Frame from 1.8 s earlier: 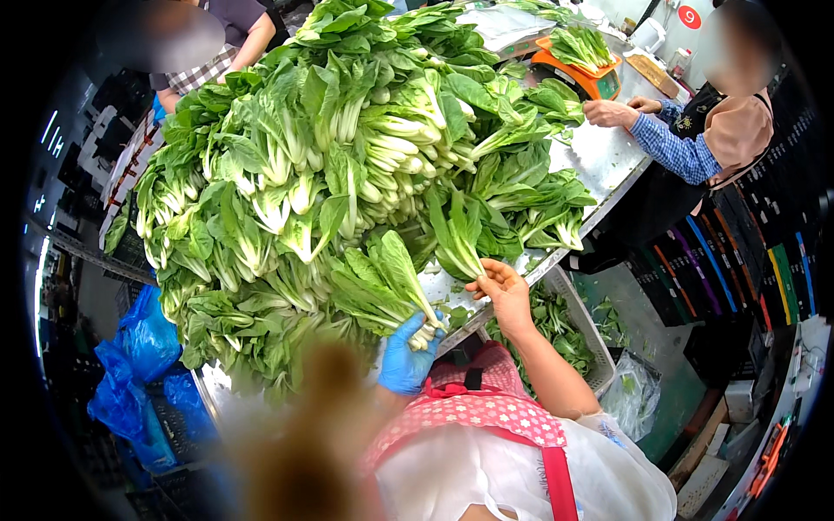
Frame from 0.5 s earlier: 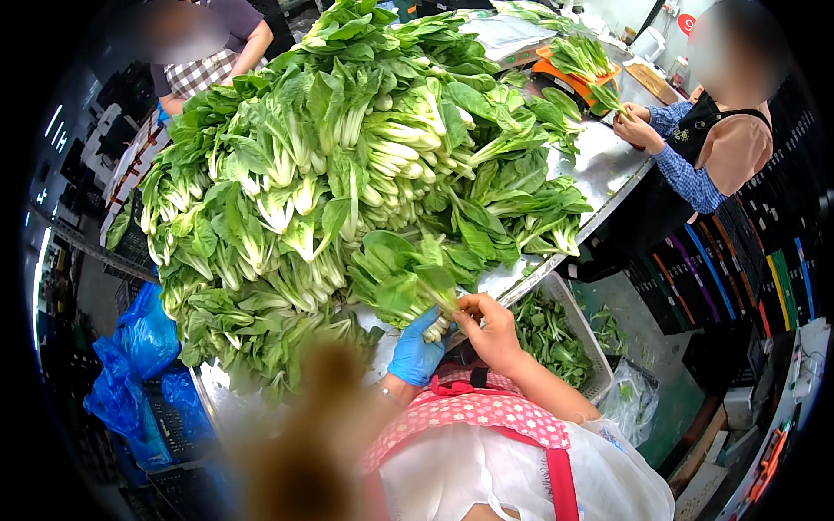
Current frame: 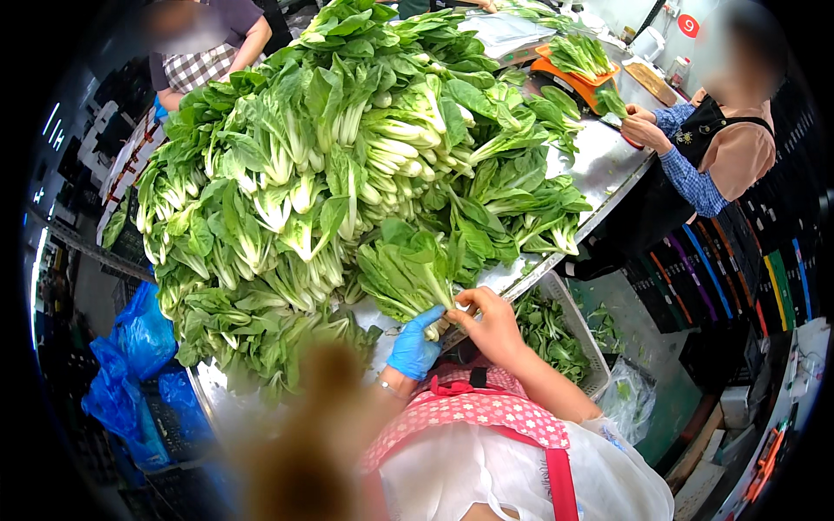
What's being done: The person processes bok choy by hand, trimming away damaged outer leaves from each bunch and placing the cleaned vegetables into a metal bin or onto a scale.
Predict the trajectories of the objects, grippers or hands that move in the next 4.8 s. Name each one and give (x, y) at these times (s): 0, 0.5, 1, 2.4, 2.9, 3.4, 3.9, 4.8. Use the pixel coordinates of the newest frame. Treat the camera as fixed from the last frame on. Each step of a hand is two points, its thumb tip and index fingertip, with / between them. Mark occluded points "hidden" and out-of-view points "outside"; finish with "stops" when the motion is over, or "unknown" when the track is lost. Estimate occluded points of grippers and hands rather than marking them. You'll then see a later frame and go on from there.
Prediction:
large bunch of bok choy: (409, 277) (410, 274) (416, 271) (488, 259) (524, 251) (598, 148) (593, 150) (604, 152)
left hand: (439, 309)/(444, 302) (434, 306)/(445, 297) (443, 302)/(451, 299) (476, 317)/(459, 285) (522, 315)/(515, 272) (478, 296)/(477, 271) (449, 307)/(441, 291) (441, 352)/(439, 333)
right hand: (457, 312)/(461, 299) (456, 316)/(458, 309) (465, 320)/(469, 313) (465, 307)/(470, 280) (518, 273)/(503, 266) (591, 171)/(600, 158) (591, 176)/(617, 150) (446, 277)/(451, 258)

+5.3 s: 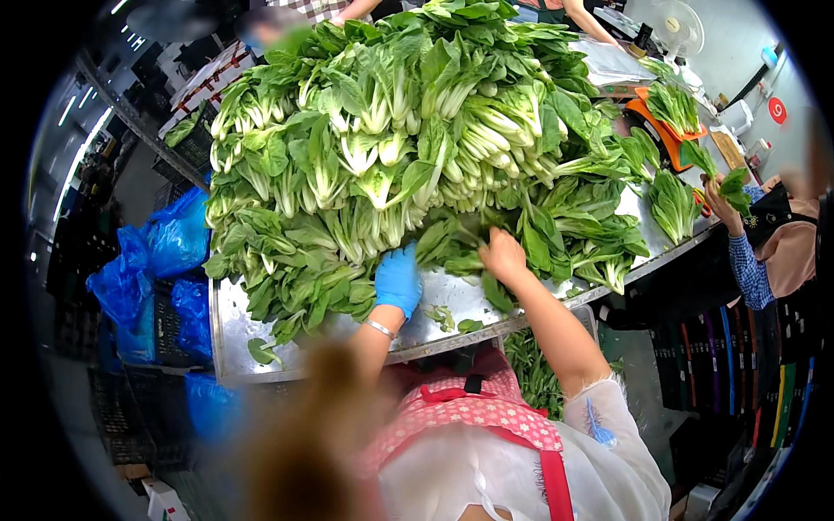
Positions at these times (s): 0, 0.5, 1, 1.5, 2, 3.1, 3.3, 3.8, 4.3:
small bunch of bok choy: hidden hidden (531, 247) (525, 238) (517, 242) (413, 271) (406, 274) (389, 294) (403, 296)
bok choy head with loose leaves: (446, 244) (456, 264) stops
left hand: (416, 269)/(414, 244) (458, 293)/(450, 278) (425, 320)/(423, 304) (443, 322)/(447, 313) (484, 309)/(488, 300) (441, 302)/(443, 292) (437, 302)/(436, 290) (434, 307)/(433, 302) (444, 315)/(447, 302)
right hand: (487, 247)/(494, 238) (528, 263)/(539, 258) (515, 277)/(520, 273) (554, 249)/(559, 240) (541, 285)/(533, 281) (470, 213)/(483, 211) (471, 213)/(479, 210) (522, 291)/(525, 279) (513, 277)/(506, 277)

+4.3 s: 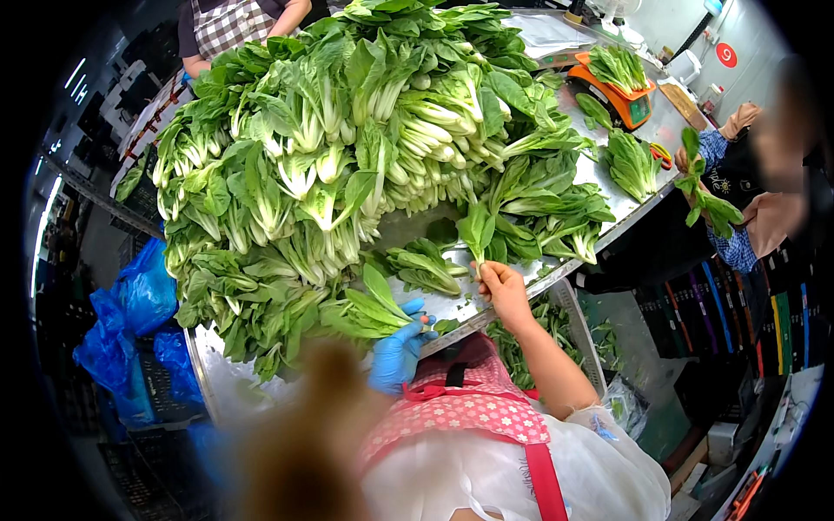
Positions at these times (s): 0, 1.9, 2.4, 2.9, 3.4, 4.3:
small bunch of bok choy: (371, 310) (391, 290) (383, 301) (398, 297) (409, 298) (437, 285)
left hand: (417, 321)/(418, 307) (439, 300)/(432, 295) (430, 305)/(429, 299) (435, 313)/(434, 299) (447, 318)/(445, 307) (466, 317)/(461, 301)
right hand: (480, 268)/(473, 269) (450, 302)/(446, 285) (452, 304)/(455, 297) (454, 307)/(448, 291) (461, 322)/(464, 317) (472, 293)/(472, 285)

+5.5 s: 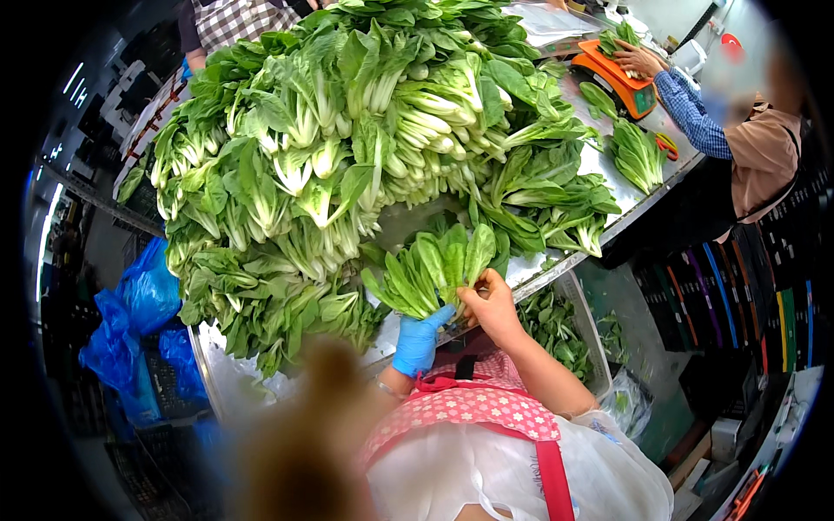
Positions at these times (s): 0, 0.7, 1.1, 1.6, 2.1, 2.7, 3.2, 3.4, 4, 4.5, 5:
small bunch of bok choy: (433, 274) (283, 362) (271, 382) (277, 358) (297, 329) (373, 306) (375, 294) (382, 290) (420, 274) (411, 280) (404, 284)
handful of leafy bok choy: (343, 315) (343, 315) (291, 322) (306, 325) (435, 220) (445, 232) (436, 245) stops
torn bok choy leaf: hidden hidden hidden hidden hidden hidden hidden hidden (537, 292) (508, 293) (580, 296)
left hand: (449, 309)/(442, 288) (330, 376)/(322, 358) (309, 391)/(301, 373) (307, 377)/(300, 359) (339, 348)/(334, 328) (393, 328)/(399, 311) (405, 314)/(405, 304) (418, 309)/(415, 302) (477, 303)/(475, 290) (459, 309)/(452, 304) (450, 310)/(446, 296)
right hand: (459, 290)/(467, 286) (383, 330)/(349, 299) (332, 330)/(300, 301) (343, 337)/(333, 327) (441, 267)/(468, 225) (486, 242)/(490, 231) (528, 216)/(527, 211) (526, 239)/(519, 237) (487, 301)/(489, 291) (481, 307)/(476, 297) (564, 302)/(554, 305)

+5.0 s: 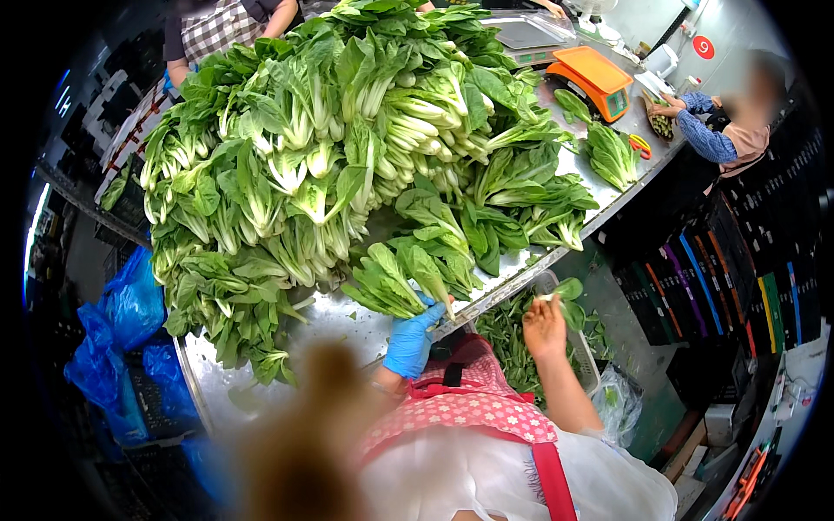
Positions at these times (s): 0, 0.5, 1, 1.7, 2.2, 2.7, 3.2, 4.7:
small bunch of bok choy: (395, 283) (407, 283) (396, 289) (372, 300) (381, 277) (381, 278) (357, 289) (379, 281)
broad-leaved bok choy head: hidden hidden (431, 213) (451, 205) (489, 224) (460, 242) (393, 260) (394, 273)
left hand: (442, 307)/(437, 293) (441, 311)/(436, 288) (435, 318)/(431, 299) (409, 314)/(403, 302) (434, 299)/(427, 291) (426, 294)/(418, 291) (413, 298)/(399, 281) (425, 314)/(417, 289)
right hand: (550, 297)/(540, 300) (458, 291)/(453, 292) (438, 307)/(436, 295) (477, 224)/(479, 222) (477, 270)/(479, 261) (457, 287)/(460, 277) (429, 302)/(437, 280) (445, 309)/(438, 312)

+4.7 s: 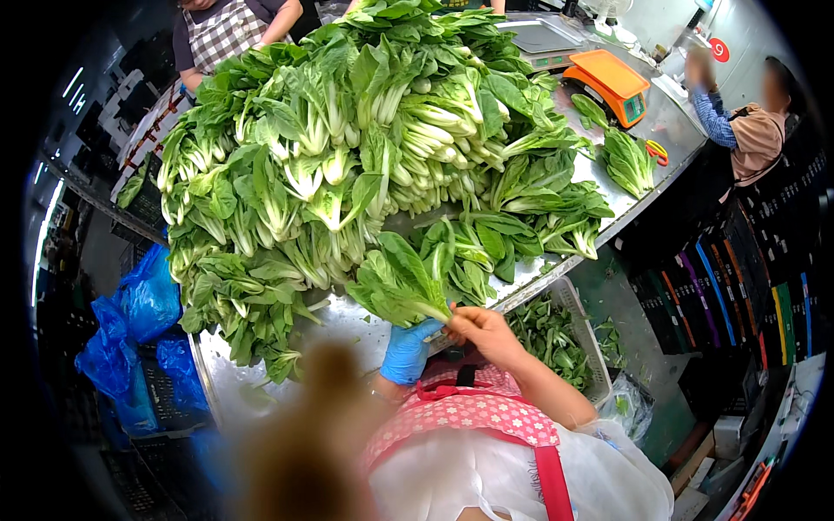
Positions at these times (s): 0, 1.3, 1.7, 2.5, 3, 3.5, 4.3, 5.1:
small bunch of bok choy: (395, 287) (371, 299) (371, 307) (368, 315) (353, 320) (358, 319) (369, 298) (363, 305)
handful of leafy bok choy: (465, 257) (465, 257) (441, 255) (436, 262) (463, 277) (446, 271) (444, 255) (426, 264)
left hand: (439, 321)/(432, 295) (414, 313)/(412, 301) (411, 320)/(410, 307) (407, 324)/(407, 314) (392, 328)/(399, 318) (398, 327)/(401, 316) (421, 319)/(418, 301) (405, 320)/(401, 306)
right hand: (459, 316)/(452, 319) (559, 301)/(541, 303) (464, 276)/(474, 253) (441, 253)/(445, 227) (508, 262)/(512, 259) (476, 267)/(469, 261) (474, 273)/(472, 269) (473, 309)/(489, 301)

